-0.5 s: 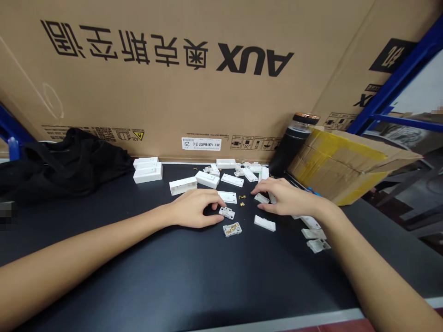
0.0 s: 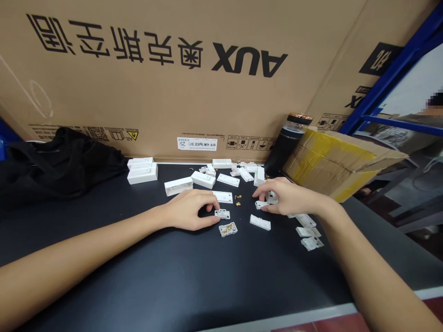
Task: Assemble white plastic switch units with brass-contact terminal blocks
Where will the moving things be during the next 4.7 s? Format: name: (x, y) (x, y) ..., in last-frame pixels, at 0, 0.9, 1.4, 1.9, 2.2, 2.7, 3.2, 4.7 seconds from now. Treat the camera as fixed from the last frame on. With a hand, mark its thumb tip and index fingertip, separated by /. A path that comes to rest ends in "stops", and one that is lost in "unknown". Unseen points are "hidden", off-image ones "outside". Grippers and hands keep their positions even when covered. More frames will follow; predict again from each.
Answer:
white terminal block cover with holes: (222, 214) (224, 216) (224, 216) (224, 216) (224, 215) (224, 213) (225, 214) (230, 209)
left hand: (218, 219)/(217, 212) (217, 221)/(212, 217) (217, 221)/(213, 217) (217, 221)/(214, 216) (217, 220)/(213, 216) (220, 220)/(214, 216) (219, 220)/(214, 215) (223, 238)/(216, 214)
right hand: (264, 208)/(256, 200) (292, 233)/(292, 226) (313, 248)/(306, 233) (259, 226)/(261, 221) (257, 208)/(262, 205) (238, 199)/(236, 195) (243, 197)/(239, 199) (231, 215)/(237, 211)

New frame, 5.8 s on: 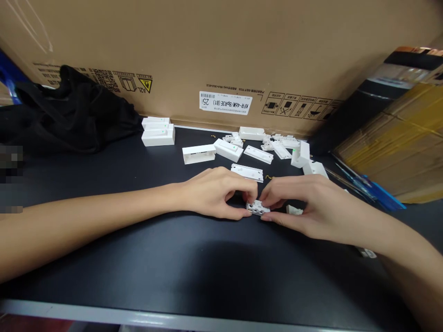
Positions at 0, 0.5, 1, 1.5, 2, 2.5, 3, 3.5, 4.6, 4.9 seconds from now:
terminal block base with brass contacts: (258, 211) (257, 211) (258, 212) (257, 211) (258, 208) (258, 209) (258, 207) (256, 209) (306, 183) (301, 184)
white terminal block cover with holes: (258, 207) (257, 207) (258, 207) (258, 206) (258, 205) (258, 204) (258, 204) (257, 205) (311, 180) (306, 182)
left hand: (246, 212)/(249, 206) (246, 213)/(249, 208) (246, 212)/(249, 208) (247, 213)/(249, 209) (244, 210)/(249, 208) (245, 208)/(249, 202) (247, 211)/(249, 209) (249, 216)/(245, 210) (230, 159)/(229, 151) (210, 142)/(205, 144)
right hand: (265, 216)/(263, 214) (268, 214)/(262, 217) (269, 214)/(265, 216) (268, 212)/(261, 213) (272, 208)/(264, 210) (271, 208)/(265, 209) (270, 209)/(266, 215) (270, 209)/(266, 216) (305, 187)/(296, 179) (300, 187)/(289, 180)

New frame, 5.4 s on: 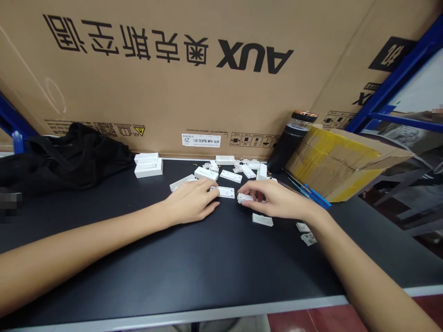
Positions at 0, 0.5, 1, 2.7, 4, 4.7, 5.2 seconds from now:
terminal block base with brass contacts: (245, 200) (229, 204) (227, 206) (222, 218) (216, 222) (216, 223) (219, 222)
white terminal block cover with holes: (245, 197) (229, 201) (227, 203) (222, 214) (216, 218) (216, 219) (219, 219)
flat white switch back plate: (223, 192) (228, 207) (229, 208) (222, 216) (217, 222) stops
white switch housing with green mark: (206, 174) (206, 174) (206, 174) (206, 174) (206, 174) (202, 175) (197, 181)
left hand: (217, 201)/(215, 197) (218, 210)/(221, 202) (220, 211)/(224, 205) (210, 225)/(229, 207) (212, 230)/(219, 216) (218, 235)/(216, 217) (222, 230)/(220, 213)
right hand: (243, 202)/(240, 197) (229, 205)/(229, 204) (231, 205)/(227, 205) unknown

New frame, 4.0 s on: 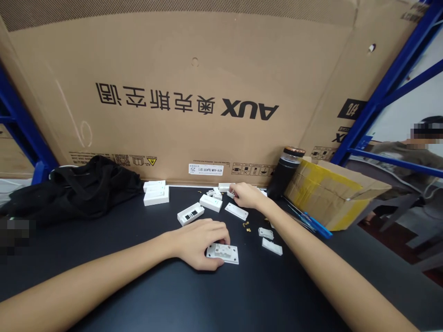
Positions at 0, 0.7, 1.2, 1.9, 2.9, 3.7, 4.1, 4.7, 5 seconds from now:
terminal block base with brass contacts: (223, 254) (223, 255) (226, 254) (227, 256) (228, 223) (217, 218) (219, 215) (209, 213) (207, 209)
white terminal block cover with holes: (223, 249) (223, 251) (226, 250) (227, 251) (228, 220) (216, 215) (219, 212) (208, 209) (206, 206)
flat white switch back plate: (223, 254) (223, 255) (226, 254) (226, 256) (227, 222) (217, 217) (218, 215) (206, 209) (204, 206)
white switch housing with green mark: (210, 203) (207, 203) (201, 209) (213, 202) (251, 206) (230, 211) (235, 209) (233, 255) (229, 257)
left hand: (219, 264)/(226, 248) (226, 268)/(222, 248) (229, 263)/(226, 244) (222, 266)/(225, 248) (227, 230)/(226, 217) (227, 232)/(216, 213) (224, 223)/(214, 211) (211, 203)/(205, 206) (211, 198)/(203, 203)
right hand: (230, 199)/(230, 193) (208, 213)/(216, 207) (212, 196)/(212, 191) (215, 215)/(205, 196) (246, 219)/(246, 199) (231, 222)/(227, 207) (233, 215)/(235, 201) (245, 238)/(220, 240) (243, 253)/(227, 257)

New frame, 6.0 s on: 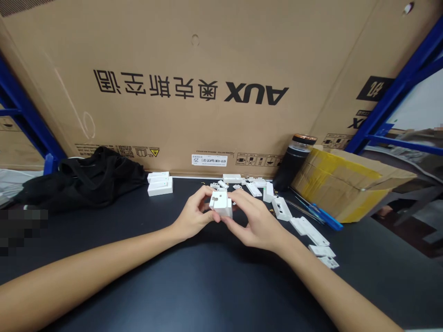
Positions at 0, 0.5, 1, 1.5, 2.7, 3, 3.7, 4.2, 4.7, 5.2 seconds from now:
white switch housing with dark openings: (185, 202) (185, 202) (185, 202) (185, 202) (185, 202) (185, 202) (185, 202) (185, 202) (225, 204) (223, 198)
white switch housing with green mark: (224, 204) (224, 204) (227, 207) (230, 204) (230, 203) (216, 195) (158, 203) (159, 197) stops
flat white switch back plate: (236, 201) (236, 201) (236, 201) (236, 201) (236, 201) (236, 201) (236, 201) (236, 201) (241, 202) (243, 219)
left hand: (223, 219)/(216, 202) (224, 217)/(217, 201) (224, 218)/(219, 202) (221, 217)/(219, 201) (218, 199)/(229, 197) (210, 182)/(216, 188) (158, 197)/(152, 188) (177, 200)/(174, 188) (224, 216)/(217, 215) (219, 202)/(215, 204)
right hand: (226, 218)/(220, 207) (228, 217)/(221, 196) (228, 220)/(221, 191) (232, 217)/(227, 200) (234, 205)/(249, 215) (232, 204)/(245, 213) (239, 200)/(253, 210) (274, 191)/(280, 201) (244, 206)/(245, 201) (244, 223)/(248, 213)

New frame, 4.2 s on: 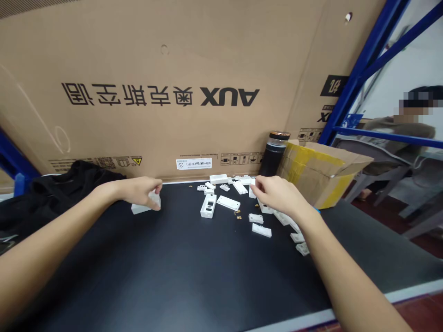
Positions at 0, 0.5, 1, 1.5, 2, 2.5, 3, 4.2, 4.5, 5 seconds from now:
small white terminal block piece: (256, 219) (256, 219) (256, 219) (256, 219) (253, 211) (258, 205) (254, 217) stops
white switch housing with dark openings: (208, 206) (208, 205) (208, 198) (218, 205) stops
flat white switch back plate: (228, 203) (227, 200) (228, 217) (210, 246) stops
left hand: (163, 207)/(160, 195) (210, 216)/(204, 216) (204, 204)/(200, 206) (209, 212)/(212, 212) (210, 248)/(208, 243) (198, 234)/(191, 234) (197, 238)/(192, 236) (190, 195)/(182, 204) (188, 193)/(181, 202) (191, 192)/(187, 200)
right hand: (255, 187)/(262, 195) (230, 204)/(231, 199) (228, 221)/(232, 211) (253, 212)/(255, 209) (257, 215)/(259, 212) (255, 210)/(257, 204) (249, 186)/(246, 184) (200, 192)/(201, 189) (203, 193)/(204, 189) (212, 193)/(207, 188)

